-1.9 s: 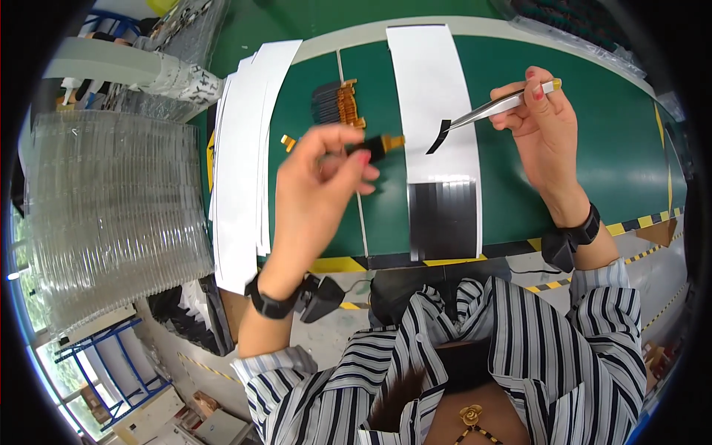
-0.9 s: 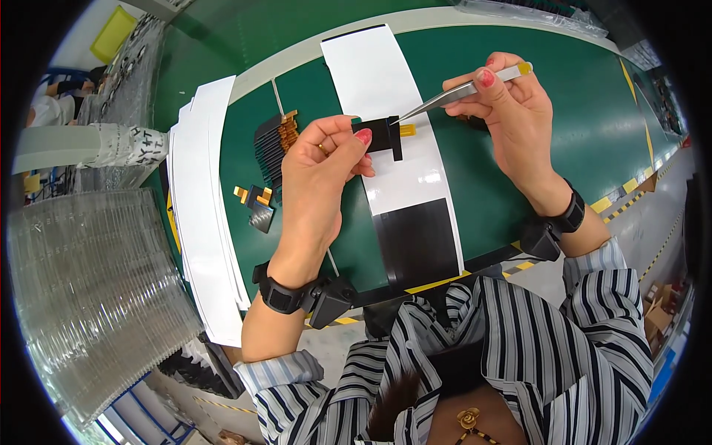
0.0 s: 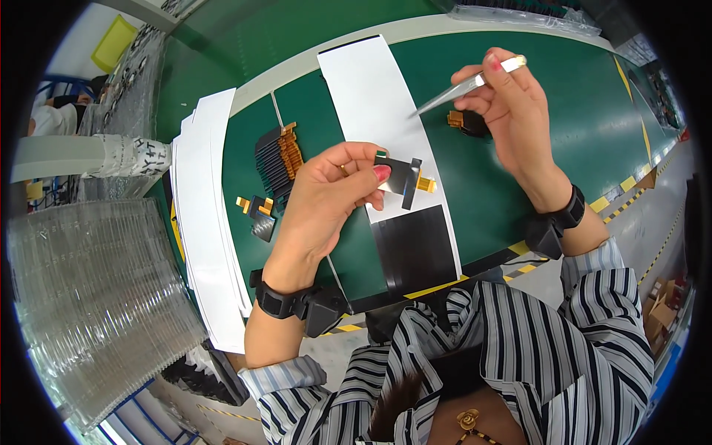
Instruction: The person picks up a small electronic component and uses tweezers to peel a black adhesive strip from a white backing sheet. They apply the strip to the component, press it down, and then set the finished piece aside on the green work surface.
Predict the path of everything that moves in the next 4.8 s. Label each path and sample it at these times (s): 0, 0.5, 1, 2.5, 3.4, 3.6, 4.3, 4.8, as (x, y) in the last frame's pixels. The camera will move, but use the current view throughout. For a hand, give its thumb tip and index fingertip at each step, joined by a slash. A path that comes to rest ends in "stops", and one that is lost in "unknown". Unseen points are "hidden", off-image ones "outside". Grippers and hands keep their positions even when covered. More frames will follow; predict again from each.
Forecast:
metal tweezers: (469, 85) (459, 130) (462, 140) (512, 178) (491, 195) (492, 197) (491, 180) (470, 165)
black component with orange ribbon connector: (397, 176) (387, 135) (404, 144) (476, 125) stops
black adhesive strip: (412, 184) (384, 122) (402, 135) hidden hidden hidden hidden hidden
black adhesive strip: hidden hidden hidden (432, 220) (432, 220) (432, 220) (441, 218) (410, 215)
left hand: (380, 166)/(379, 154) (381, 153)/(371, 153) (381, 156)/(369, 147) (410, 268)/(417, 236) (404, 274)/(410, 240) unknown
right hand: (502, 60)/(485, 56) (428, 137)/(420, 124) (427, 144)/(429, 137) (516, 142)/(492, 176) (499, 187)/(483, 197) (502, 190)/(488, 193) (511, 154)/(492, 162) (497, 137)/(473, 145)

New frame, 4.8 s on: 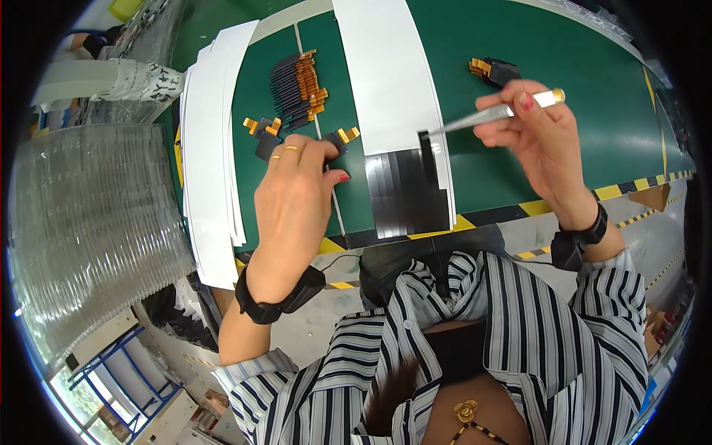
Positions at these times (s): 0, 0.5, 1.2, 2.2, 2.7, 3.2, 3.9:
metal tweezers: (496, 112) (468, 74) (472, 58) (492, 53) stops
black component with orange ribbon connector: (335, 142) (317, 132) (366, 186) (386, 57) (400, 69) (399, 71) (403, 74)
black adhesive strip: (426, 151) (399, 118) (399, 98) (417, 78) (421, 77) (423, 87) (424, 81)
left hand: (334, 173)/(330, 153) (322, 158)/(310, 137) (361, 188)/(350, 169) (384, 68)/(381, 52) (398, 80)/(398, 64) (398, 80)/(398, 64) (405, 84)/(406, 68)
right hand: (527, 89)/(501, 93) (493, 50)/(467, 56) (496, 41)/(469, 45) (512, 43)/(510, 36) stops

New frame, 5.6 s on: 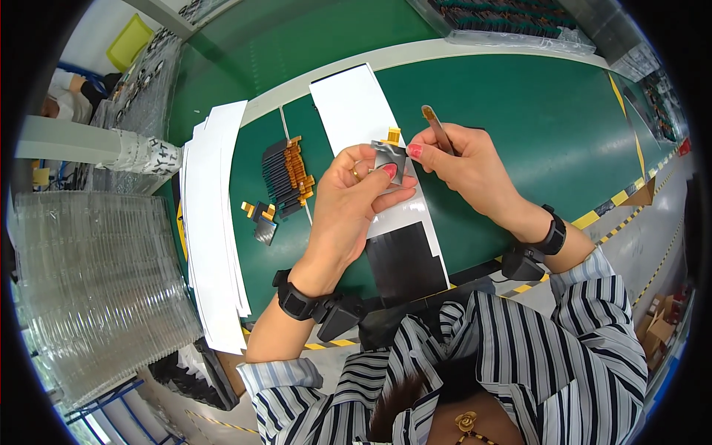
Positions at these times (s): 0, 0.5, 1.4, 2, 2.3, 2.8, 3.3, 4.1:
metal tweezers: (439, 133) (434, 142) (433, 139) (437, 132) (437, 133) (435, 136) (439, 150) (445, 146)
right hand: (418, 148)/(416, 152) (412, 161)/(413, 165) (412, 157)/(408, 165) (413, 148)/(413, 155) (414, 148)/(414, 155) (414, 151)/(411, 153) (414, 155)/(410, 145) (419, 154)/(420, 148)

